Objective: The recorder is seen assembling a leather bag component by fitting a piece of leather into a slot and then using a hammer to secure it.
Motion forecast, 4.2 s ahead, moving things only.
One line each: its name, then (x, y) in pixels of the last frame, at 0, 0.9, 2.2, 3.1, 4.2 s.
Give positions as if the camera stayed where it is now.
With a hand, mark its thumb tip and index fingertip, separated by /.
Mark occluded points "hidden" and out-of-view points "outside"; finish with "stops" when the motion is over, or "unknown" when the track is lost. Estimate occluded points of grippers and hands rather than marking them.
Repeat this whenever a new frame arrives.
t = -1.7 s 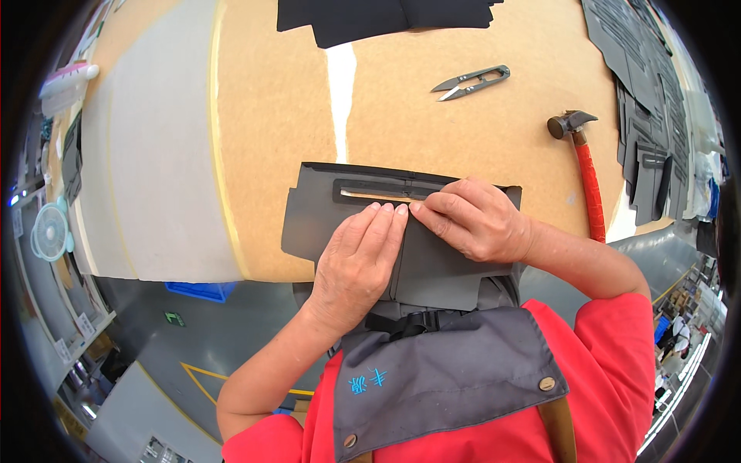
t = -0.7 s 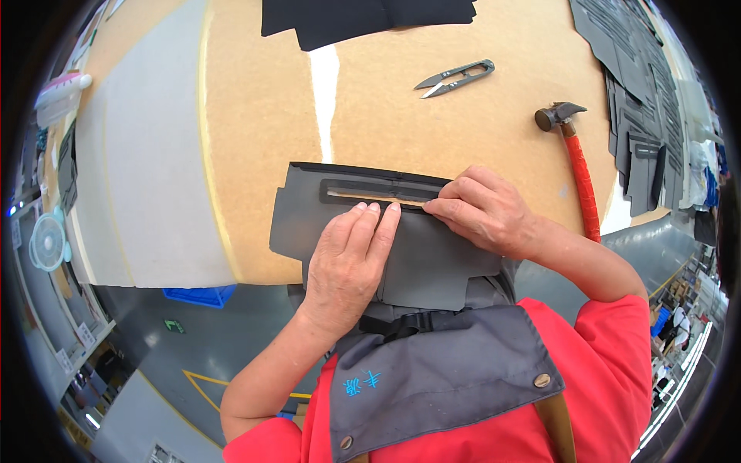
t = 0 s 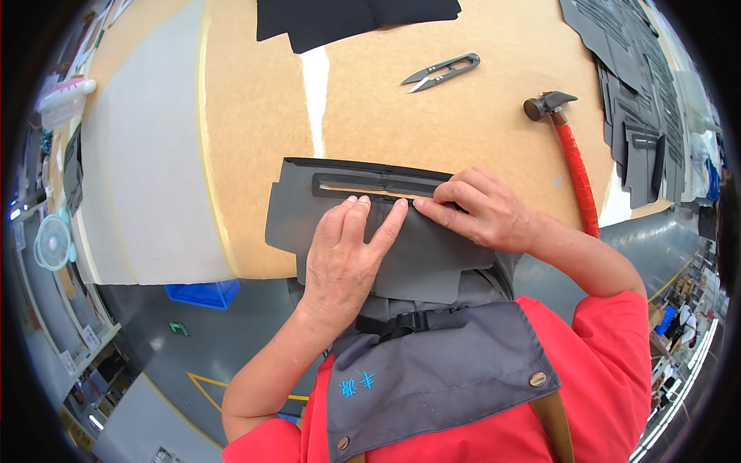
gray leather panel with slot: (384, 228) (384, 226) (381, 224) (332, 196) (348, 116)
left hand: (368, 238)/(404, 203) (403, 243)/(427, 205) (413, 247)/(438, 212) (308, 206)/(343, 179) (287, 179)/(280, 170)
right hand: (450, 216)/(424, 202) (470, 216)/(450, 205) (483, 226)/(459, 210) (445, 146)/(436, 126) (348, 171)/(345, 160)

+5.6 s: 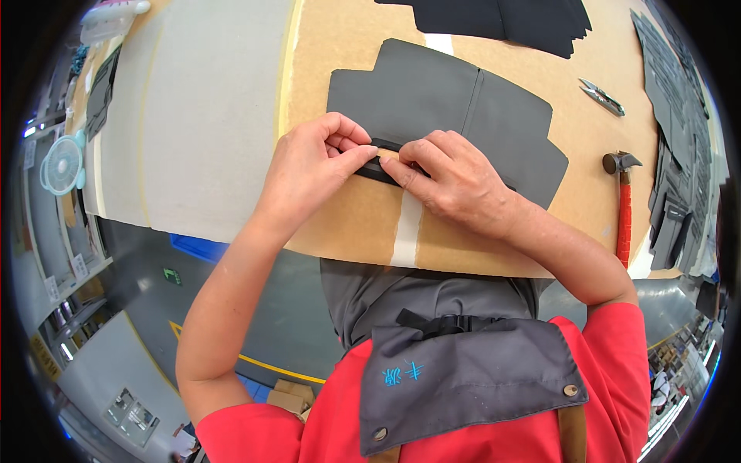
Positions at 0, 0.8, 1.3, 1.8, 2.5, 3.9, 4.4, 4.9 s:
gray leather panel with slot: (446, 125) (448, 131) (444, 131) (447, 141) (444, 141) (447, 144) stops
left hand: (368, 150)/(360, 145) (365, 175)/(383, 150) (366, 192)/(391, 166) (378, 204)/(394, 173) (377, 214)/(404, 181) (399, 230)/(426, 192) (389, 233)/(437, 202) (392, 235)/(438, 204)
right hand: (416, 180)/(394, 161) (423, 179)/(404, 156) (438, 185)/(416, 165) (441, 198)/(437, 182) (460, 207)/(433, 193) (471, 223)/(456, 203) (472, 221)/(458, 201) (476, 230)/(460, 209)

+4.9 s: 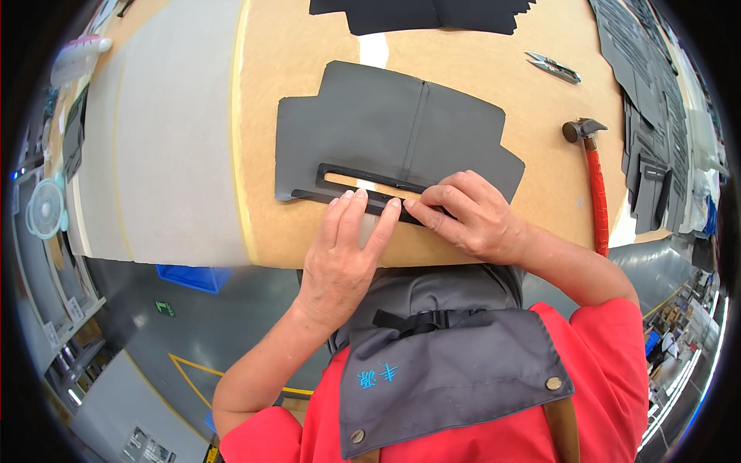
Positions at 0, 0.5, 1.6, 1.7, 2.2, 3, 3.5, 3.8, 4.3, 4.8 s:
gray leather panel with slot: (398, 142) (401, 143) (404, 149) (404, 149) (403, 150) (405, 150) (408, 151) (411, 149) (422, 146) (404, 143)
red-handled hammer: (595, 172) (595, 172) (595, 172) (595, 172) (595, 172) (595, 172) (595, 172) (595, 172) (595, 172) (577, 158)
left hand: (357, 238)/(395, 200) (361, 239)/(402, 199) (399, 245)/(424, 212) (402, 246)/(425, 212) (410, 252)/(434, 216) (412, 253)/(439, 221) (420, 255)/(446, 219) (367, 242)/(387, 202) (365, 243)/(401, 202) (354, 228)/(382, 189)
right hand: (438, 220)/(417, 202) (447, 221)/(426, 203) (465, 227)/(447, 211) (467, 227)/(450, 210) (474, 226)/(458, 214) (483, 237)/(462, 219) (483, 229)/(465, 213) (438, 219)/(416, 199) (479, 193)/(467, 171) (564, 174)/(582, 168)

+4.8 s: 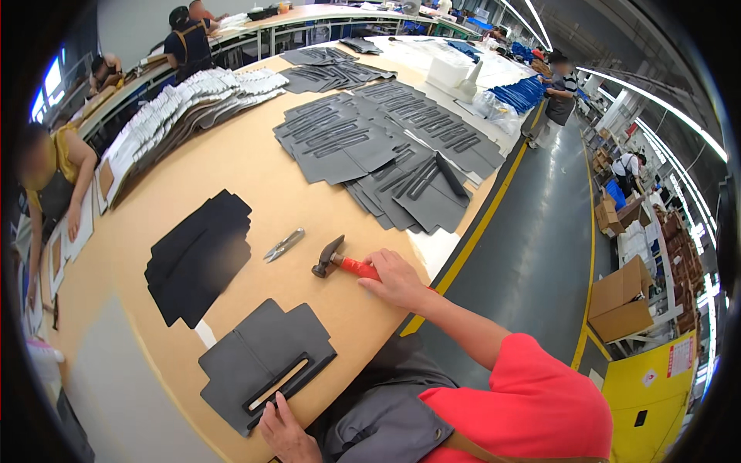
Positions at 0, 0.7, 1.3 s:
red-handled hammer: (353, 266) (358, 291) (343, 313)
right hand: (362, 282)/(368, 263) (356, 297)/(351, 278) (340, 317)/(330, 305)

